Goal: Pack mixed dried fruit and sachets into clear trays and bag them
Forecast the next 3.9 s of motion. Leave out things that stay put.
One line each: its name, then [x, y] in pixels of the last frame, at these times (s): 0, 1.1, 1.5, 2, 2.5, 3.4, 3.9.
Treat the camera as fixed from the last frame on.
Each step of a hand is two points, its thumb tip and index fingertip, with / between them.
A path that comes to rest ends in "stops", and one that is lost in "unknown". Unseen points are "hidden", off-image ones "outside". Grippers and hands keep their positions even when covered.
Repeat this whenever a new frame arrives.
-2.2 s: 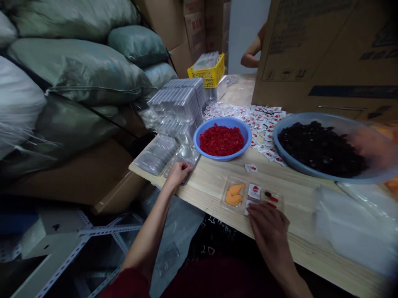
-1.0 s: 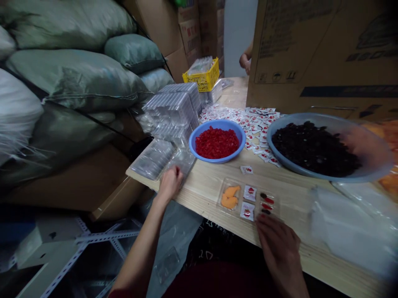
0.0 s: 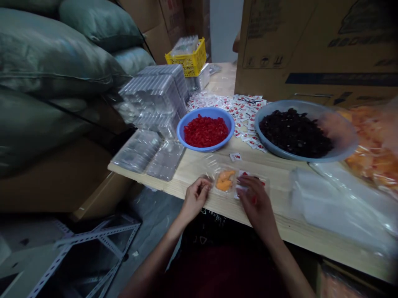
clear compartment tray with fruit and sachets: [241, 185] [246, 186] [245, 181] [240, 207] [246, 208] [231, 198] [249, 189]
clear plastic lid: [229, 175] [246, 184] [245, 180] [240, 207] [246, 207] [231, 198] [250, 189]
left hand: [210, 186]/[211, 188] [224, 175]/[223, 166] [224, 168]/[224, 162] [225, 200]/[217, 185] [228, 197]/[228, 189] [222, 204]/[218, 188] [239, 196]/[234, 181]
right hand: [238, 191]/[236, 181] [275, 184]/[275, 178] [268, 173]/[264, 169] [264, 201]/[260, 192] [271, 206]/[276, 191] [326, 200]/[319, 201] [314, 205]/[315, 209]

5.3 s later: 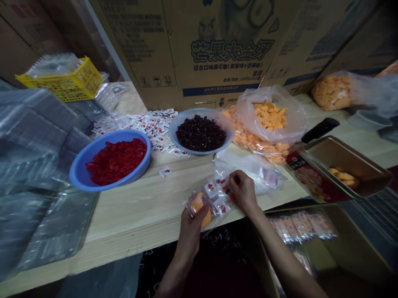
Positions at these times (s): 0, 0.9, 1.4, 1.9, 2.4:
clear compartment tray with fruit and sachets: [211, 199] [216, 199] [220, 195] [223, 195] [233, 191]
clear plastic lid: [211, 199] [216, 198] [221, 194] [223, 194] [233, 190]
left hand: [210, 203]/[203, 192] [213, 206]/[206, 195] [217, 196]/[210, 187] [222, 197]/[214, 187] [217, 197]/[229, 194]
right hand: [232, 178]/[230, 180] [232, 176]/[232, 179] [236, 189]/[235, 187] [236, 203]/[235, 208] [238, 198]/[239, 205]

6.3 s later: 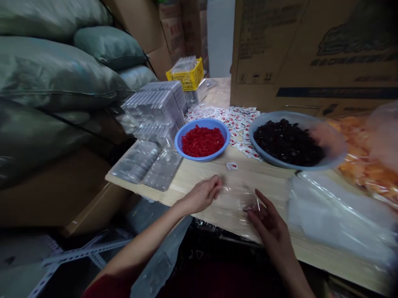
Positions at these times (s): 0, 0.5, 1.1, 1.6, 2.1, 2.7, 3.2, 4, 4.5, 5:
clear compartment tray: [236, 207] [233, 196] stops
red dried fruit piece: hidden hidden [202, 140] [246, 191] stops
dark dried fruit piece: hidden hidden hidden [267, 181] [250, 189] stops
dark dried fruit piece: hidden hidden hidden hidden hidden [308, 144] [286, 166] [250, 201] stops
red dried fruit piece: hidden hidden hidden hidden hidden hidden hidden hidden [251, 214] [243, 208]
left hand: [222, 188]/[222, 193] [198, 147]/[199, 146] [215, 141]/[212, 138] [242, 171]/[244, 171] [199, 150]/[197, 149] [251, 199]/[252, 200] [202, 145]/[201, 141] [202, 137]/[202, 137] [258, 220]/[261, 220] [233, 166]/[236, 165]
right hand: [251, 212]/[257, 190] [272, 204]/[275, 189] [307, 151]/[302, 150] [274, 182]/[272, 182] [297, 164]/[288, 163] [308, 146]/[303, 147] [252, 202]/[247, 204] [292, 156]/[288, 156] [259, 219]/[256, 211] [262, 170]/[257, 165]

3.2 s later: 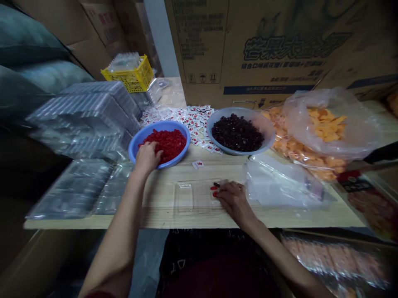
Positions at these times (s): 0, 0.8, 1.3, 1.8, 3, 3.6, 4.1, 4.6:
dark dried fruit piece: [239, 154] [218, 194] stops
white and red sachet: [198, 164] [198, 164] [198, 164] [200, 162] [200, 197] [202, 196] [199, 201] [199, 201]
left hand: [163, 151]/[161, 147] [161, 142]/[162, 142] [225, 209]/[228, 208] [198, 165]/[200, 164] [204, 191]/[206, 189] [203, 199]/[205, 190] [205, 194]/[206, 178] [198, 192]/[200, 183]
right hand: [218, 195]/[215, 198] [240, 146]/[238, 147] [225, 209]/[222, 202] [223, 163]/[218, 159] [215, 191]/[215, 185] [293, 194]/[288, 188] [328, 122]/[323, 122] [339, 120]/[336, 125]

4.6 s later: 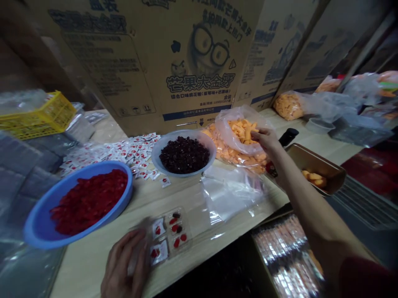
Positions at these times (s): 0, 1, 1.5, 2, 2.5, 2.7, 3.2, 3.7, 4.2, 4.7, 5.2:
orange dried mango piece: [254, 134] [132, 266] [135, 263] [138, 260] [122, 277] stops
orange dried mango piece: hidden hidden [320, 176] [304, 160] [131, 244] [126, 255] [137, 248] [141, 242] stops
left hand: [146, 248]/[147, 234] [126, 273]/[128, 261] unknown
right hand: [248, 131]/[249, 135] [187, 225]/[180, 222] [311, 152]/[321, 160] [299, 162]/[301, 161] [129, 244]/[138, 236] [141, 242]/[147, 229] [141, 246]/[139, 251] [142, 243]/[139, 237] [173, 237]/[172, 225] [174, 243]/[174, 231] [177, 244]/[178, 231]

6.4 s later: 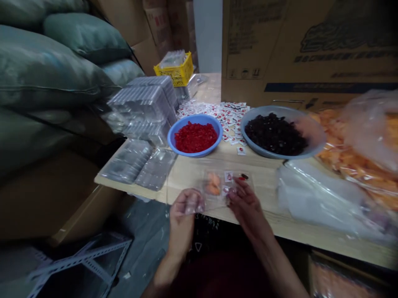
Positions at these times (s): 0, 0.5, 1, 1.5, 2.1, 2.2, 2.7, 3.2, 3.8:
clear compartment tray: [228, 186] [228, 186] [228, 182] [228, 183] [236, 208] [239, 209] [223, 197] [233, 190] [271, 187]
clear plastic lid: [199, 190] [228, 180] [228, 183] [227, 183] [235, 208] [237, 210] [220, 196] [230, 190] [265, 187]
clear plastic bag: hidden hidden hidden hidden hidden hidden [324, 195] [316, 194] [322, 197]
red dried fruit piece: [241, 179] [241, 179] [241, 179] [241, 180] [250, 202] [253, 206] [231, 182] [240, 176] [271, 173]
dark dried fruit piece: [244, 176] [244, 176] [245, 175] [245, 178] [241, 177] [240, 177] [237, 177] [246, 170] [280, 169]
red dried fruit piece: [242, 185] [242, 185] [242, 185] [241, 186] [238, 187] [237, 187] [234, 187] [244, 182] [276, 179]
dark dried fruit piece: [244, 187] [244, 187] hidden hidden hidden hidden [242, 187] [253, 180] [287, 179]
red dried fruit piece: [242, 195] [242, 195] [241, 194] [240, 196] [253, 226] [250, 220] [239, 200] [250, 194] [283, 190]
red dried fruit piece: hidden hidden hidden hidden [261, 226] [257, 220] [244, 196] [254, 191] [286, 188]
white and red sachet: [224, 190] [224, 190] [228, 188] [226, 189] [236, 216] [241, 218] [228, 204] [239, 197] [280, 194]
white and red sachet: [229, 177] [229, 177] [229, 176] [228, 177] [235, 198] [238, 200] [220, 186] [229, 180] [267, 178]
orange dried mango piece: [213, 190] [213, 190] [215, 186] [214, 187] [217, 215] [221, 218] [211, 212] [221, 205] [262, 201]
orange dried mango piece: [214, 179] [214, 179] [214, 178] [214, 177] [212, 201] [215, 205] [201, 196] [210, 190] [242, 186]
left hand: [194, 194]/[197, 198] [208, 174]/[205, 164] [208, 175]/[209, 166] [210, 181]/[207, 170] [221, 210]/[220, 201] [224, 213]/[223, 205] [211, 206]/[208, 196] [220, 199]/[218, 187] [259, 191]/[252, 184]
right hand: [231, 193]/[234, 179] [251, 188]/[254, 180] [248, 189]/[250, 176] [245, 188]/[255, 174] [255, 204]/[255, 183] [257, 205]/[256, 184] [291, 193]/[291, 192] [293, 188]/[299, 197] [305, 193]/[304, 201]

